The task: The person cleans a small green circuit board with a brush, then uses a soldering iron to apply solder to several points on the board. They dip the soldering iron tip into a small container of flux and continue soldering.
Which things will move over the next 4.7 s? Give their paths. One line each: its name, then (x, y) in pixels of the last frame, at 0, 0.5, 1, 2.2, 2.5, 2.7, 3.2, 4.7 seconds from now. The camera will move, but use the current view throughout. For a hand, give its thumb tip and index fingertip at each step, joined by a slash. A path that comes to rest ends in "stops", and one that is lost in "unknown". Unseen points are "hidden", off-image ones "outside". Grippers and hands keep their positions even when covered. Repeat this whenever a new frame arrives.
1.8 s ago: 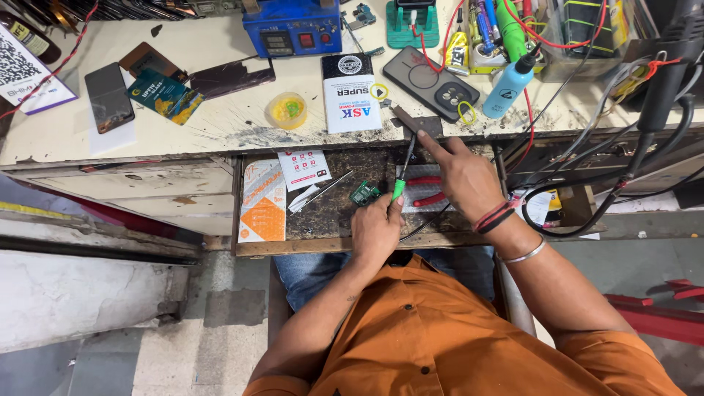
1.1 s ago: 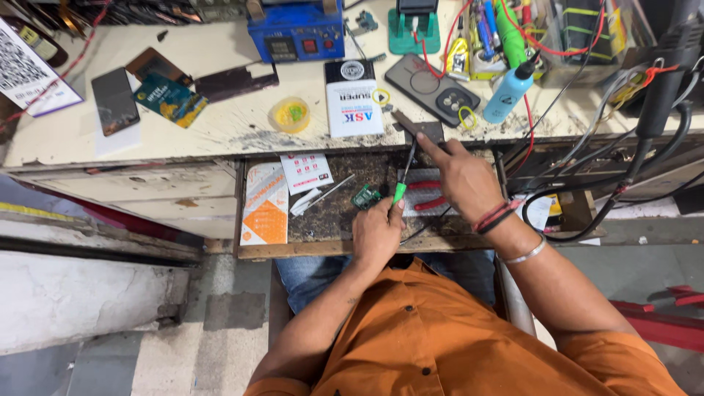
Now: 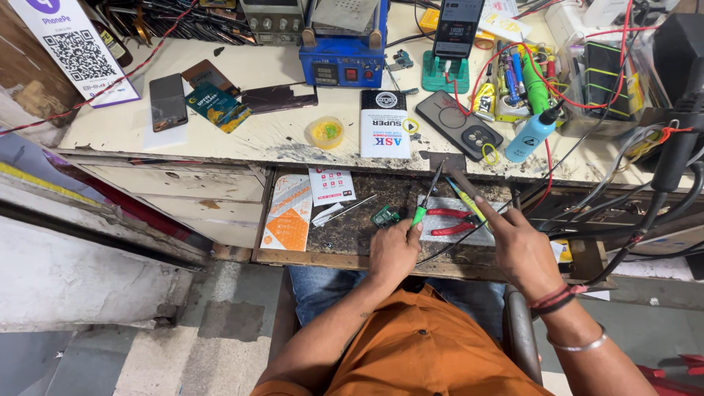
flat metal file: (477, 198) (471, 190) (445, 166) (473, 192) (444, 172) (473, 197) (443, 166) (458, 181)
right hand: (498, 231)/(482, 196) (498, 226)/(477, 190) (470, 197)/(448, 165) (498, 229)/(476, 192) (475, 209)/(449, 171) (496, 235)/(473, 194) (468, 200)/(447, 163) (485, 219)/(459, 178)

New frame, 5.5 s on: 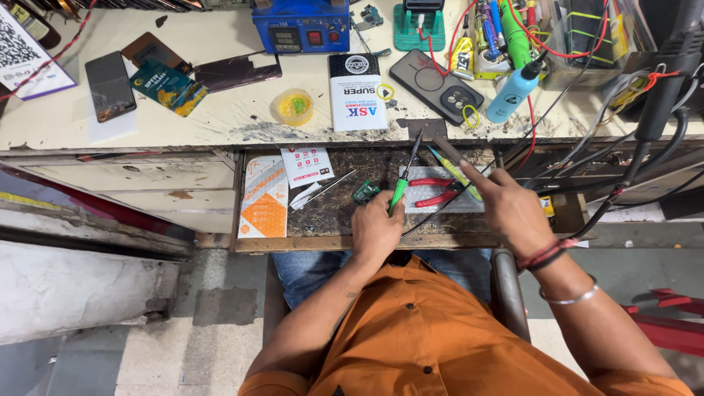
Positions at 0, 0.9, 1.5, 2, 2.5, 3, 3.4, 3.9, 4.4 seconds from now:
flat metal file: (462, 163) (467, 166) (432, 141) (468, 164) (447, 153) (427, 135) (466, 166) (445, 153) (427, 135)
right hand: (490, 199)/(462, 160) (488, 197)/(470, 165) (463, 174)/(436, 137) (499, 203)/(470, 162) (477, 188)/(449, 149) (455, 172)/(429, 135) (497, 206)/(469, 165) (473, 190)/(447, 149) (457, 170)/(430, 135)

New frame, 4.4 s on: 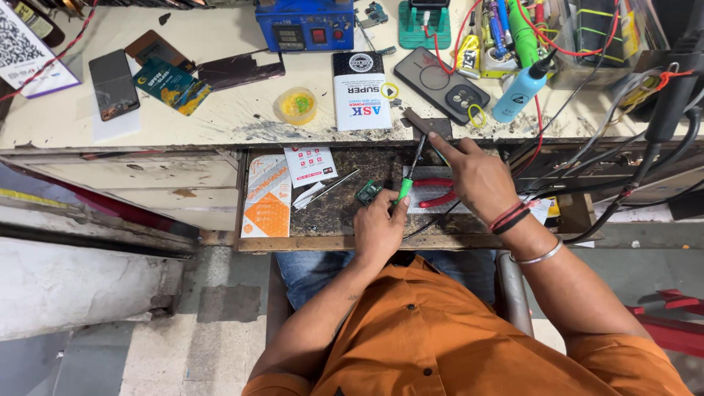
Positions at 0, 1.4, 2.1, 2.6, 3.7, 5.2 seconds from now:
flat metal file: (431, 134) (428, 131) (430, 132) (461, 159) (457, 160) (475, 170)
right hand: (462, 169)/(435, 134) (458, 168)/(432, 133) (458, 167)/(433, 132) (488, 195)/(465, 159) (485, 196)/(460, 157) (498, 205)/(476, 171)

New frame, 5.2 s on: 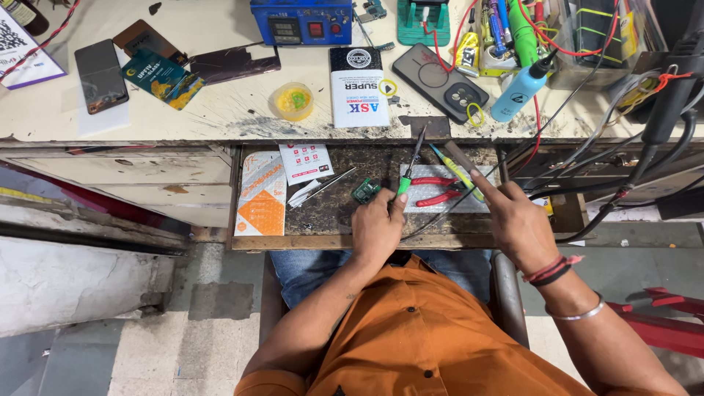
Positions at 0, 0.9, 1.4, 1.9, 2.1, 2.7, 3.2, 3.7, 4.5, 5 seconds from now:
green-handled soldering iron: (405, 184) (404, 184) (404, 183) (383, 197) (375, 201) (379, 224) (378, 245) (408, 244) (471, 212) (526, 215)
flat metal file: (472, 169) (452, 155) (482, 181) (544, 225) (566, 247) (553, 245) hidden hidden hidden hidden
left hand: (402, 195)/(398, 207) (398, 194)/(398, 206) (399, 191)/(401, 201) (383, 210)/(390, 209) (374, 214)/(381, 212) (384, 244)/(389, 235) (384, 263)/(387, 255) (409, 265)/(416, 256) (482, 232)/(479, 226) (390, 180)/(380, 163)
right hand: (493, 204)/(473, 170) (481, 190)/(457, 154) (507, 217)/(486, 180) (556, 256)/(555, 225) (578, 263)/(586, 249) (558, 209)/(552, 213) (492, 179)/(503, 172) (499, 234)/(507, 210) (480, 275)/(472, 241) (548, 244)/(553, 227)

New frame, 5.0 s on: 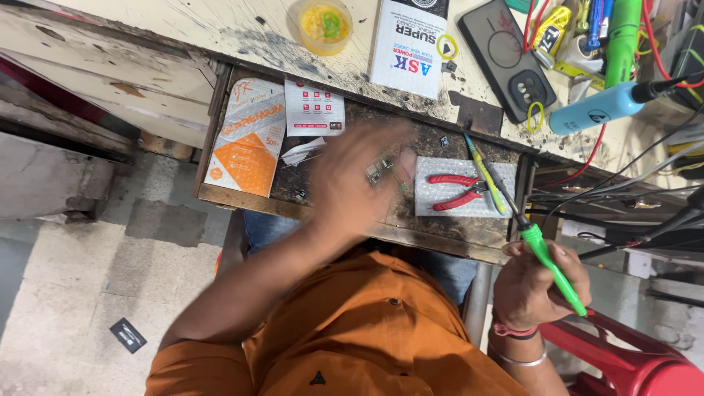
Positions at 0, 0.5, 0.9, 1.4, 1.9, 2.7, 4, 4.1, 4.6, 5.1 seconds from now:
green-handled soldering iron: (532, 235) (491, 233) (464, 223) (440, 197) (442, 212) (425, 209) (416, 210) (420, 208) (415, 212) (457, 213)
small round container of yellow flux: (320, 24) (316, 29) (373, 157) (379, 159) (379, 162) (388, 169) (391, 166) (391, 166) (393, 165) (385, 161)
left hand: (412, 163)/(403, 137) (336, 60)/outside (376, 177)/(374, 124) (377, 181)/(374, 131) (372, 188)/(372, 137) (377, 196)/(375, 145) (375, 196)/(371, 143) (374, 196)/(371, 143) (373, 195)/(369, 142) (370, 188)/(357, 136)
right hand: (546, 272)/(554, 255) (498, 248)/(500, 233) (478, 233)/(480, 220) (446, 204)/(446, 196) (449, 218)/(449, 210) (430, 214)/(433, 206) (422, 213)/(424, 208) (427, 211)/(427, 204) (422, 215)/(423, 209) (470, 225)/(468, 212)

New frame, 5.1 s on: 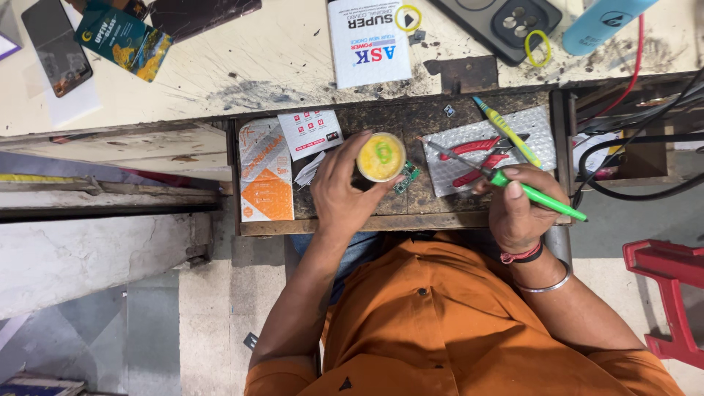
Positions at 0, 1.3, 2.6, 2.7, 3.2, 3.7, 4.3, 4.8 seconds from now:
green-handled soldering iron: (497, 177) (514, 179) (544, 177) (542, 176) (539, 177) (534, 179) (483, 196) (446, 192)
small round container of yellow flux: (381, 157) (350, 187) stops
metal tweezers: hidden (354, 129) (308, 191) (308, 190) (323, 194) (304, 191) (343, 181) (350, 175)
left hand: (400, 177)/(367, 133) (334, 138)/(327, 138) (316, 190)/(305, 187) (317, 189)/(305, 185) (325, 197)/(310, 193) (305, 194)/(289, 190) (351, 178)/(343, 176) (358, 173)/(349, 172)
right hand: (515, 186)/(511, 173) (523, 188)/(521, 177) (559, 188)/(563, 174) (556, 189)/(561, 174) (552, 189)/(552, 176) (546, 191)/(547, 178) (490, 201)/(489, 191) (450, 197)/(449, 190)

